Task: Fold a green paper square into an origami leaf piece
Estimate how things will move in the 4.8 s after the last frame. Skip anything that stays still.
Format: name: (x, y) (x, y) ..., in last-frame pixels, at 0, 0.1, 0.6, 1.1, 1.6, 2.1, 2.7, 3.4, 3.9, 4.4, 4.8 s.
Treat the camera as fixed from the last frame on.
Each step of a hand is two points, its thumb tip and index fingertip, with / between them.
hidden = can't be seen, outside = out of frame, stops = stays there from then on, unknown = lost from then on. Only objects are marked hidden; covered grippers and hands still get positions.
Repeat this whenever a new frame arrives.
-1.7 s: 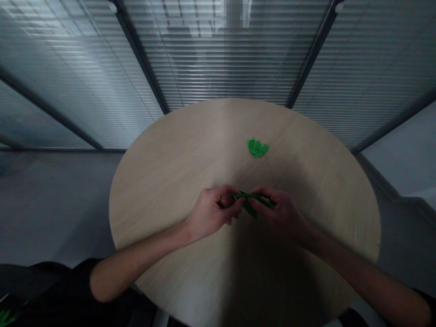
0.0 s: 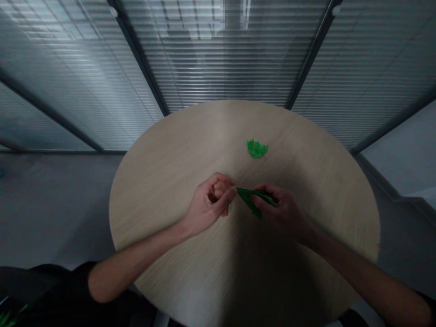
folded green origami paper: (251, 198) (250, 198) (251, 196) (245, 195) (240, 203) (236, 201) (235, 199) (233, 201) stops
left hand: (238, 190)/(234, 189) (240, 195)/(236, 184) (241, 201)/(245, 199) (242, 207)/(243, 193) (242, 211)/(246, 200) (244, 207)/(243, 198) (244, 213)/(247, 193) (246, 205)/(240, 201) (245, 218)/(240, 204) (244, 211)/(239, 201) (246, 208)/(240, 203)
right hand: (250, 197)/(249, 200) (249, 198)/(247, 198) (249, 202)/(253, 183) (257, 196)/(257, 194) (253, 200)/(253, 199) (252, 200)/(254, 199) (254, 198)/(255, 197) (251, 202)/(253, 201) stops

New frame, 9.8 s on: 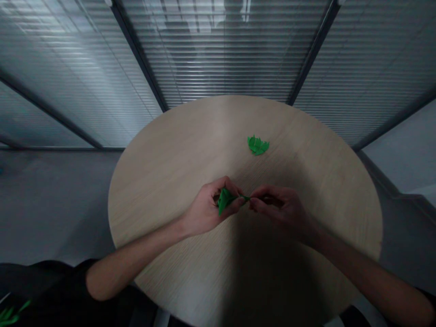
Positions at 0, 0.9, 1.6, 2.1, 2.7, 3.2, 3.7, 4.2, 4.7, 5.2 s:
left hand: (245, 201)/(236, 202) (245, 203)/(236, 203) (245, 202)/(236, 202) (245, 203)/(237, 202) (244, 203)/(237, 203) (245, 206)/(237, 204) (244, 204)/(238, 202) (244, 206)/(239, 201) (244, 206)/(240, 197) (242, 205)/(244, 192)

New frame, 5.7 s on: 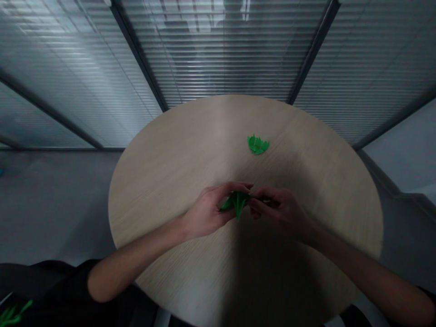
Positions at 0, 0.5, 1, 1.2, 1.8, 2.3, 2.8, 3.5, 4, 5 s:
folded green origami paper: (238, 202) (243, 203) (246, 203) (245, 203) (247, 196) (246, 194) (244, 190) (246, 203) stops
left hand: (238, 207)/(249, 193) (239, 208)/(257, 189) (241, 209)/(258, 190) (238, 209)/(258, 189) (244, 207)/(254, 182) (244, 208)/(240, 195) (233, 190)/(236, 190) (237, 196)/(239, 198) (239, 212)/(246, 202) (240, 203)/(240, 199)
right hand: (247, 202)/(245, 206) (250, 202)/(248, 205) (249, 203)/(250, 208) (248, 202)/(245, 205) (251, 199)/(246, 198) (251, 195)/(246, 196) (258, 190)/(254, 191) (249, 205)/(250, 195) (255, 195)/(252, 195) (250, 207)/(249, 200)

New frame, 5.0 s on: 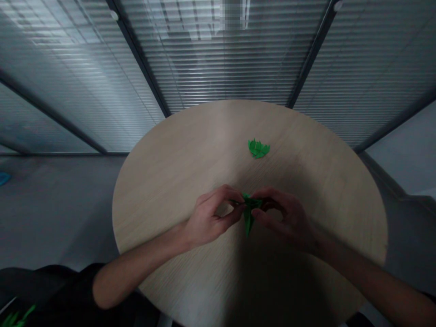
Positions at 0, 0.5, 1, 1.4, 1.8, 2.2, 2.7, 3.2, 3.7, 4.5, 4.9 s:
right hand: (252, 213)/(251, 205) (256, 208)/(253, 204) (255, 206)/(253, 204) (253, 210)/(250, 205) (257, 207)/(252, 205) (254, 210)/(251, 211) (254, 211)/(251, 212) (254, 211)/(251, 213) (254, 209)/(253, 212) stops

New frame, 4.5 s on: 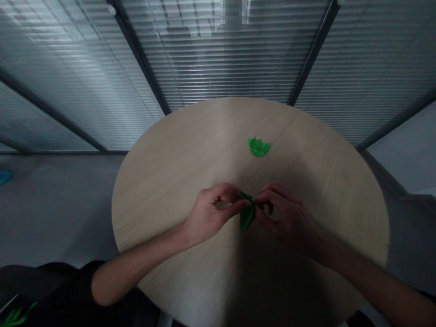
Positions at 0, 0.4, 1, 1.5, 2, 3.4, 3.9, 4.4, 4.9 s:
left hand: (247, 202)/(243, 199) (248, 201)/(245, 203) (247, 201)/(243, 205) (246, 203)/(245, 205) (246, 208)/(248, 207) (246, 210)/(245, 209) stops

